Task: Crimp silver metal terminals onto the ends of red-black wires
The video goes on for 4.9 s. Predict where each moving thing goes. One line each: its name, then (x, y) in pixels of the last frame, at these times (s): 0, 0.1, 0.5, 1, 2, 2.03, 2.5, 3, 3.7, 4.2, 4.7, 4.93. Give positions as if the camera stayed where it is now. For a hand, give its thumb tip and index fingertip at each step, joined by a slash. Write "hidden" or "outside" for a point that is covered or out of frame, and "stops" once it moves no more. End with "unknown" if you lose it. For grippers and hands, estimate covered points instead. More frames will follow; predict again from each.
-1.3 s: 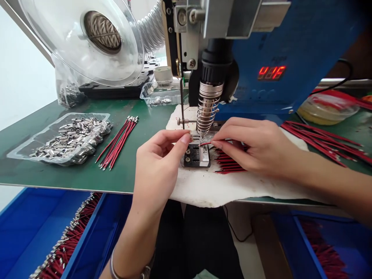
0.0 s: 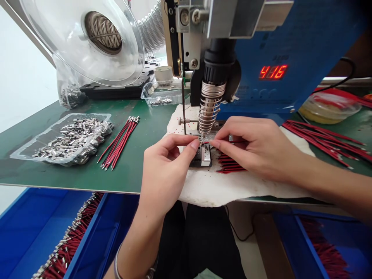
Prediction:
right hand: (213, 143)/(216, 148) (213, 144)/(216, 148) (213, 143)/(216, 149) (213, 142)/(217, 149) (213, 143)/(217, 150) (213, 143)/(217, 150) (213, 144)/(217, 149) (217, 144)/(214, 146) stops

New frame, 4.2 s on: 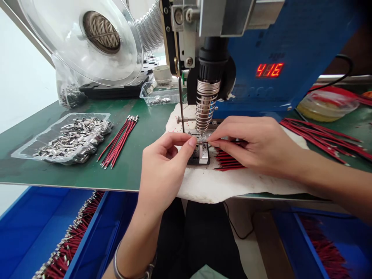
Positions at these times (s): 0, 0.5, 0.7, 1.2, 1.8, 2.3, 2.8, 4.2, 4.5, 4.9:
red-black wire pair: (237, 142) (236, 141) (236, 142) (237, 142) (237, 142) (240, 143) (252, 162) hidden (118, 151) (126, 140)
silver metal terminal: (200, 141) (199, 141) (199, 141) (199, 142) (199, 142) (199, 142) (207, 155) hidden hidden (142, 121)
left hand: (198, 138)/(195, 142) (194, 136)/(191, 141) (194, 137)/(191, 142) (194, 136)/(192, 142) (189, 133)/(190, 147) (172, 132)/(182, 156) (243, 176)/(244, 199) unknown
right hand: (218, 141)/(208, 145) (217, 142)/(208, 145) (217, 143)/(208, 145) (217, 143)/(207, 145) (218, 143)/(207, 148) (222, 143)/(212, 148) (229, 168)/(240, 173) (244, 147)/(239, 149) stops

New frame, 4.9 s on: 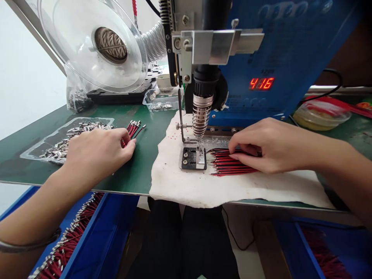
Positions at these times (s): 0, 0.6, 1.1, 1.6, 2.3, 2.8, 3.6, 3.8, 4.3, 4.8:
silver metal terminal: hidden hidden hidden hidden hidden hidden hidden (184, 131) (187, 136) (190, 140)
left hand: (136, 140)/(122, 148) (136, 137)/(122, 146) (115, 130)/(104, 134) (82, 140)/(71, 141) (79, 144)/(75, 143) (81, 143)/(77, 144) (179, 132)/(188, 139) (180, 130)/(185, 134) (178, 124)/(178, 132) (189, 139)/(188, 139)
right hand: (241, 154)/(236, 158) (237, 155)/(233, 157) (239, 154)/(235, 157) (239, 154)/(234, 155) (239, 153)/(229, 155) (241, 152)/(233, 156) (233, 152)/(228, 153) (231, 150)/(226, 149) (227, 147)/(220, 149) (219, 151)/(225, 163)

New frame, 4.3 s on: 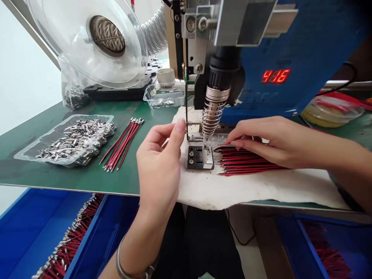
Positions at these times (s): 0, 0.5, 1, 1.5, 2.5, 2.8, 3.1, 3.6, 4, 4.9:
red-black wire pair: (250, 146) (254, 152) (246, 145) (241, 144) (239, 146) stops
silver metal terminal: (195, 133) (198, 138) (202, 141) (204, 144) stops
left hand: (186, 120)/(186, 129) (197, 136)/(194, 136) (199, 142)/(198, 143) (201, 143)/(200, 144) (202, 143)/(199, 145) (202, 142)/(200, 145) (203, 143)/(200, 145) (203, 142)/(200, 145) (203, 143)/(200, 144) (199, 142)/(200, 146)
right hand: (237, 145)/(228, 147) (230, 150)/(236, 163) (220, 149)/(227, 152) (215, 150)/(221, 153) (214, 147)/(217, 152) stops

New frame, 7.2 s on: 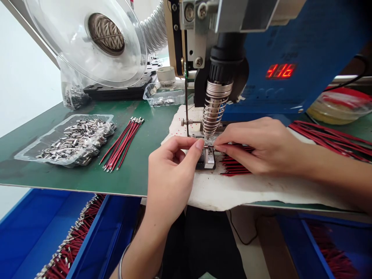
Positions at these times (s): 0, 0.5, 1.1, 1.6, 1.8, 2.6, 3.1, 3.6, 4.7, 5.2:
left hand: (203, 140)/(203, 147) (202, 140)/(201, 147) (194, 132)/(190, 160) stops

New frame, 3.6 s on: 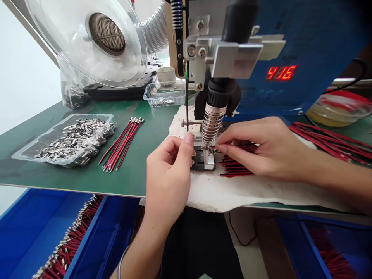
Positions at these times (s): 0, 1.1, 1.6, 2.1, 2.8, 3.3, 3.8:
red-black wire pair: (244, 146) (242, 147) (244, 142) (245, 140) (246, 141) (245, 144) (254, 170)
silver metal terminal: (205, 147) (204, 147) (205, 142) (204, 141) (205, 141) (203, 143) (206, 171)
left hand: (193, 134)/(191, 161) (192, 135)/(190, 162) (193, 134)/(191, 162) (192, 135)/(191, 162) (193, 134)/(191, 161) (186, 132)/(190, 159) unknown
right hand: (223, 147)/(218, 152) (222, 148)/(217, 152) (223, 143)/(219, 150) (223, 141)/(219, 147) (223, 142)/(219, 146) (224, 144)/(217, 150) (231, 165)/(232, 174)

